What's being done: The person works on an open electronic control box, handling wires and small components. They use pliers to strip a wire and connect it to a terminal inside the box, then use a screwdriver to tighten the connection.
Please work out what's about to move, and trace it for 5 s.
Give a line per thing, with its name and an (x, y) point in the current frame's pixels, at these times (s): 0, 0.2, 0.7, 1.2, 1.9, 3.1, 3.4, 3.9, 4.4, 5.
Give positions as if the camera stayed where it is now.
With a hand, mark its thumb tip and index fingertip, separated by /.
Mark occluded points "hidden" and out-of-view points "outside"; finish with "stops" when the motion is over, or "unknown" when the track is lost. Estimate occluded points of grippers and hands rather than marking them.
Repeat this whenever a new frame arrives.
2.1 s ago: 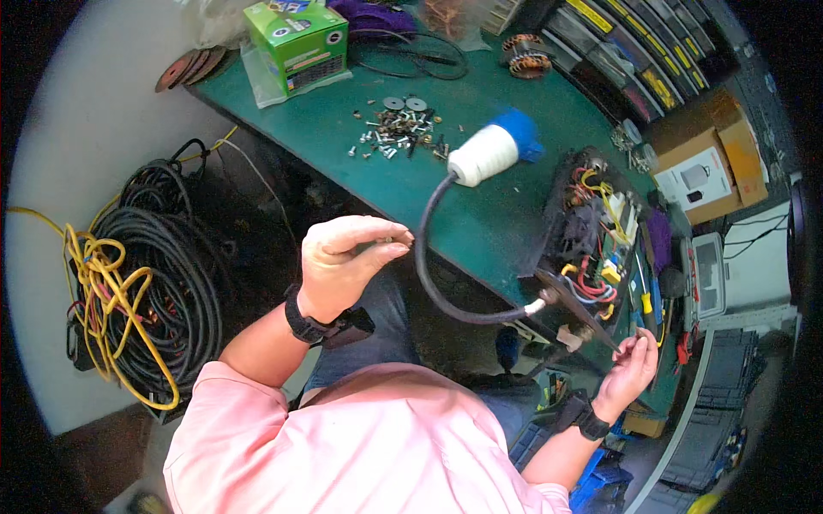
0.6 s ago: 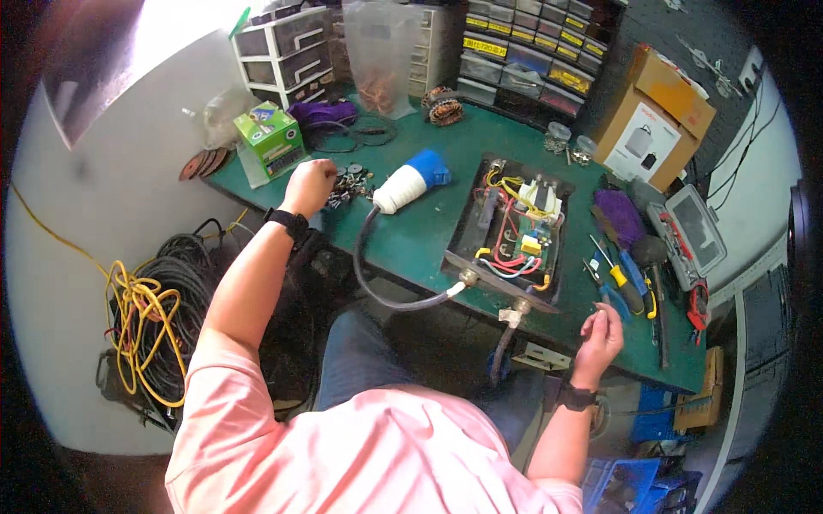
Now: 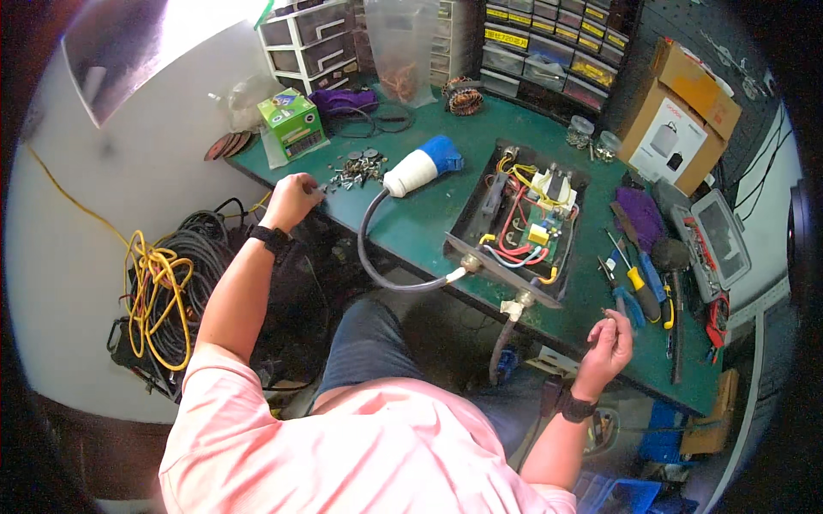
small metal screwdriver bit: (606, 311) (602, 314) (599, 317) (588, 289) (562, 255) hidden hidden hidden hidden hidden
left hand: (318, 195)/(314, 189) (320, 191)/(322, 186) (329, 179)/(328, 173) (332, 184)/(327, 174) (343, 183)/(335, 176) (348, 181)/(341, 180) (353, 175)/(346, 173) stops
right hand: (609, 320)/(603, 314) (607, 322)/(601, 315) (604, 326)/(600, 318) (599, 296)/(599, 288) (572, 252)/(577, 253) (561, 253)/(568, 250) (558, 252)/(565, 251) stops

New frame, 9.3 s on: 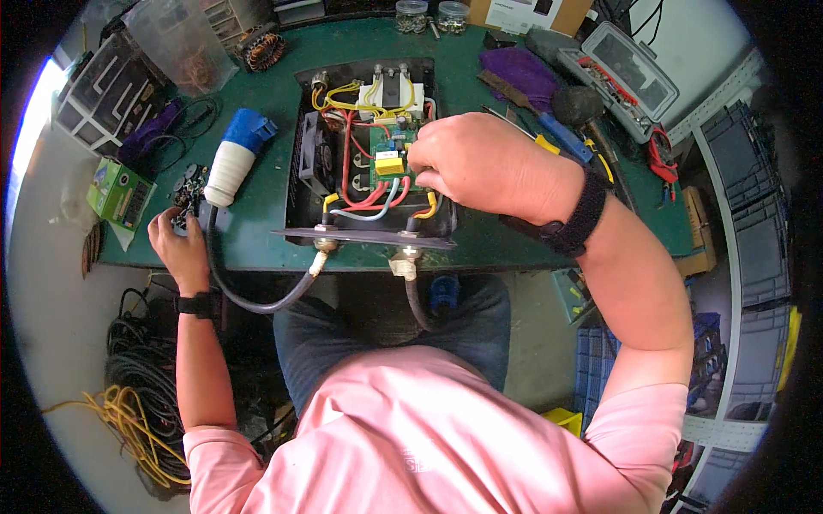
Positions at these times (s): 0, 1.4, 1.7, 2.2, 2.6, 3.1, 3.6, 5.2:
small metal screwdriver bit: hidden (474, 289) (419, 341) hidden hidden hidden (523, 219) (525, 209)
left hand: (186, 215)/(174, 209) (158, 233)/(154, 228) (385, 333)/(371, 321) (421, 333)/(407, 332) (401, 323)/(387, 335) (260, 295)/(257, 296) (143, 240)/(144, 244) (166, 201)/(164, 193)
right hand: (425, 170)/(432, 169) (485, 285)/(493, 275) (427, 346)/(433, 333) (419, 349)/(423, 329) (412, 344)/(409, 320) (507, 251)/(511, 234) (525, 227)/(530, 215) (536, 224)/(534, 205)

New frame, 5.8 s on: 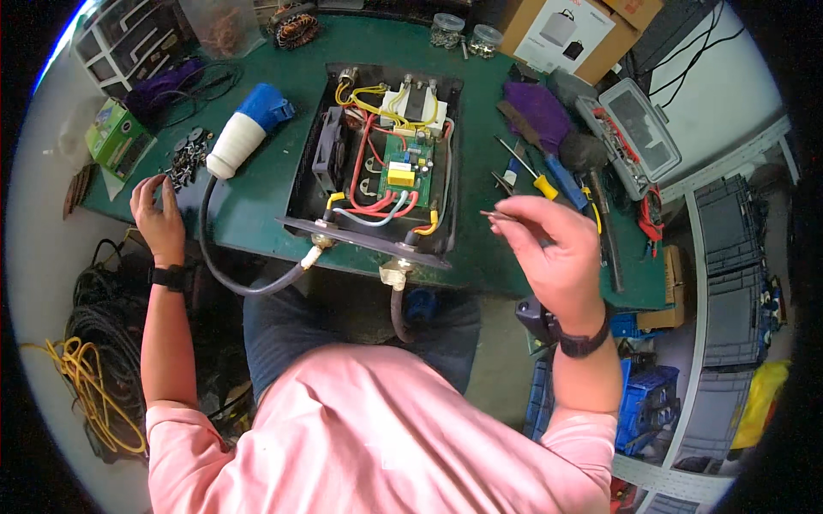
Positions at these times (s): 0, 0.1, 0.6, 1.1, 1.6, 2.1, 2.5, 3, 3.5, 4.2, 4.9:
small metal screwdriver bit: (489, 213) (459, 200) hidden hidden hidden hidden hidden hidden hidden hidden hidden
right hand: (500, 225)/(502, 209) (475, 212)/(479, 198) (388, 186)/(412, 179) (388, 189)/(413, 182) (386, 195)/(407, 185) (383, 195)/(394, 185) (383, 193)/(404, 185) (387, 194)/(398, 180) (384, 194)/(396, 181) (392, 188)/(397, 175) (379, 187)/(391, 183)

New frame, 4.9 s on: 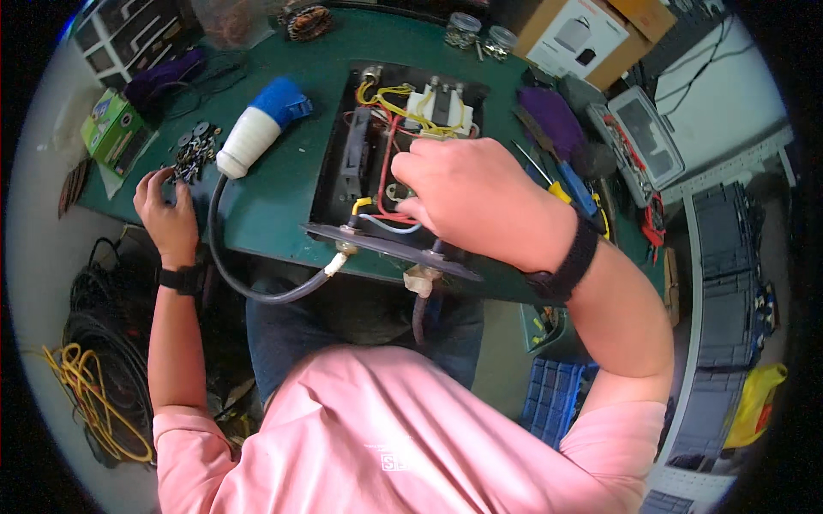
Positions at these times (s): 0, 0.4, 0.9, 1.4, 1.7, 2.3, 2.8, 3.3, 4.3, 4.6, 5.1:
small metal screwdriver bit: hidden hidden hidden hidden hidden hidden hidden (370, 306) (551, 303) hidden hidden
left hand: (176, 182)/(168, 169) (180, 182)/(172, 169) (181, 181)/(173, 167) (180, 180)/(172, 169) (181, 180)/(173, 168) (181, 180)/(173, 168) (174, 179)/(166, 169) (366, 299)/(360, 295) (156, 144)/(153, 145) (159, 144)/(160, 139) (136, 168)/(136, 160)
right hand: (411, 194)/(422, 190) (415, 201)/(427, 193) (430, 199)/(426, 189) (421, 201)/(439, 193) (420, 198)/(427, 195) (408, 201)/(414, 198) (429, 184)/(432, 175) (383, 308)/(378, 295) (552, 309)/(552, 301) (576, 301)/(568, 291) (648, 166)/(647, 165)

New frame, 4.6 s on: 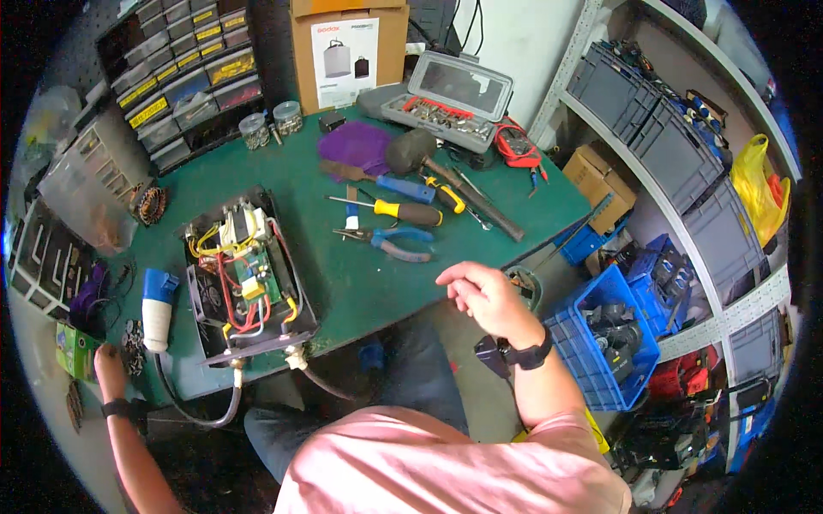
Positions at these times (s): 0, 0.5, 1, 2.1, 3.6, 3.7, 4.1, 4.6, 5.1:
red screwdriver bit holder strip: (440, 108) (440, 108) (412, 110) (359, 91) (314, 395) (315, 394) (352, 381) (386, 376) (379, 383)
left hand: (114, 352)/(112, 347) (107, 377)/(104, 372) (146, 449)/(144, 449) (172, 411)/(176, 406) (293, 407)/(299, 393) (295, 404)/(301, 392) (333, 392)/(342, 380) (364, 394)/(374, 375) (365, 398)/(365, 385)
right hand: (455, 283)/(440, 281) (454, 114)/(457, 113) (414, 99)/(419, 98) (377, 90)/(354, 86) (412, 306)/(381, 305) (400, 309)/(368, 310) (304, 352)/(276, 352) (334, 378)/(307, 379) (344, 378)/(319, 361)

